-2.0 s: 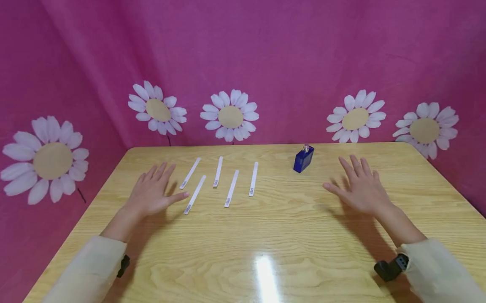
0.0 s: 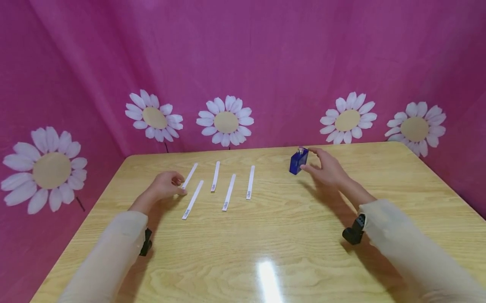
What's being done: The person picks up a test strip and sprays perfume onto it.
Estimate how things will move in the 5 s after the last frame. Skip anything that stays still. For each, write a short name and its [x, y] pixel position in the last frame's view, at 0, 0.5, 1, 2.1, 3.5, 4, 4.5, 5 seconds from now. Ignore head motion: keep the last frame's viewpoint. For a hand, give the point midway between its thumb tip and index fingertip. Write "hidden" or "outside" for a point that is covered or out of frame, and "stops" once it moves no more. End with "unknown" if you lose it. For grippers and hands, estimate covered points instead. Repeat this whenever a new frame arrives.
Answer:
blue perfume bottle: [298, 162] [298, 161] [299, 161] [299, 161] [300, 163] [301, 166] [302, 168] [299, 173]
white paper test strip: [189, 177] [189, 177] [190, 177] [191, 178] [189, 177] [188, 177] [194, 180] [204, 178]
left hand: [191, 185] [189, 185] [189, 185] [188, 186] [188, 184] [188, 185] [194, 189] [202, 189]
right hand: [306, 156] [299, 155] [298, 154] [297, 156] [298, 155] [298, 156] [298, 156] [292, 162]

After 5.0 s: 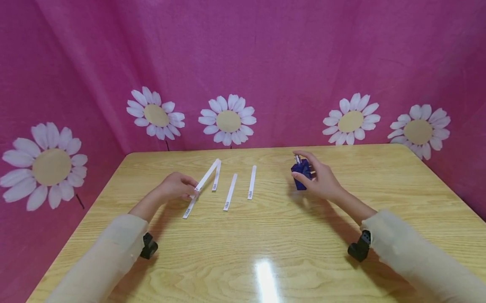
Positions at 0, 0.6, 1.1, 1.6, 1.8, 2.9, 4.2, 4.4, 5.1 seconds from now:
blue perfume bottle: [301, 174] [293, 176] [285, 175] [282, 175] [281, 174] [285, 177] [313, 174] [314, 175] [315, 179]
white paper test strip: [206, 178] [217, 175] [223, 175] [229, 173] [229, 172] [227, 173] [194, 173] [189, 174] [179, 179]
left hand: [203, 189] [213, 186] [218, 186] [222, 184] [223, 183] [222, 184] [194, 184] [190, 185] [181, 189]
right hand: [295, 163] [285, 166] [276, 166] [272, 165] [270, 165] [275, 168] [304, 164] [306, 164] [307, 168]

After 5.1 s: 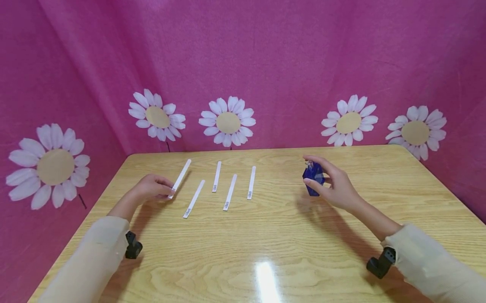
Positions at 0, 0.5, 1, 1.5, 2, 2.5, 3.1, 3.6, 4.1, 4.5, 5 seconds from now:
white paper test strip: [180, 178] [181, 183] [182, 183] [191, 178] stops
left hand: [181, 189] [181, 191] [181, 192] [181, 189] [192, 196] [200, 203] [198, 206] [198, 205] [197, 205] [197, 205] [196, 198]

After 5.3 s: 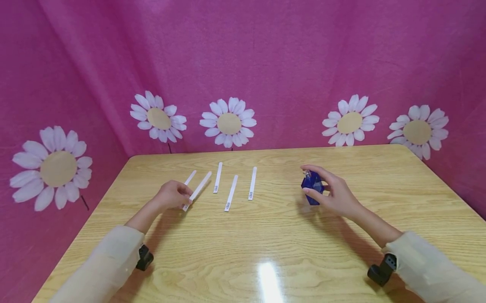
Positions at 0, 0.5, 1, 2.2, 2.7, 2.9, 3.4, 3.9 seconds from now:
blue perfume bottle: [312, 188] [309, 188] [307, 187] [296, 181] [291, 179] [290, 177] [286, 174] [282, 174]
white paper test strip: [197, 191] [199, 188] [202, 187] [212, 183] [217, 182] [218, 181] [221, 181] [223, 181]
left hand: [197, 198] [199, 195] [203, 193] [213, 191] [217, 190] [219, 190] [221, 189] [223, 188]
right hand: [303, 178] [300, 179] [299, 177] [287, 173] [282, 170] [281, 169] [278, 166] [272, 167]

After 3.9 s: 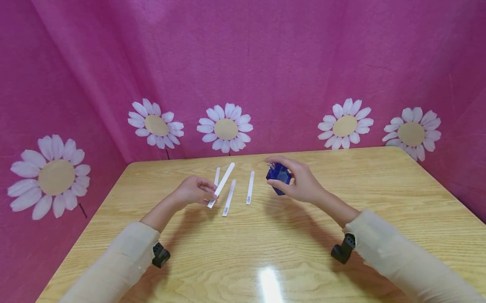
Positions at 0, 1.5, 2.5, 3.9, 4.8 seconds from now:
blue perfume bottle: [279, 178] [286, 180] [302, 180] [303, 183] [306, 184]
white paper test strip: [221, 185] [216, 187] [197, 186] [204, 175] [204, 175]
left hand: [221, 192] [217, 193] [200, 192] [215, 189] [219, 191]
right hand: [269, 170] [275, 170] [292, 171] [293, 174] [297, 175]

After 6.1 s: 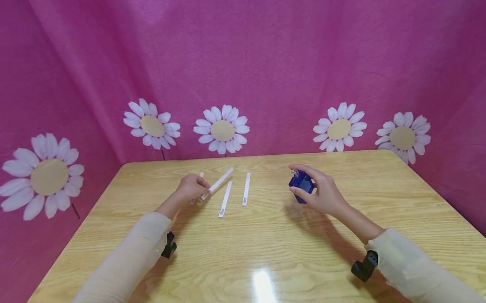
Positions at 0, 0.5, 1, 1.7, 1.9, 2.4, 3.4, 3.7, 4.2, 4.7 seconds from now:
blue perfume bottle: [301, 186] [301, 186] [299, 186] [295, 187] [292, 187] [284, 185] [275, 185] [277, 187] [288, 189] [297, 193]
white paper test strip: [217, 183] [217, 187] [213, 189] [218, 192] [221, 192] [228, 189] [232, 187] [231, 187] [224, 187] [212, 190]
left hand: [214, 190] [211, 195] [211, 196] [217, 198] [220, 198] [225, 196] [230, 194] [230, 194] [223, 194] [213, 198]
right hand: [292, 177] [291, 177] [290, 178] [285, 179] [283, 178] [275, 176] [265, 177] [266, 179] [276, 180] [285, 181]

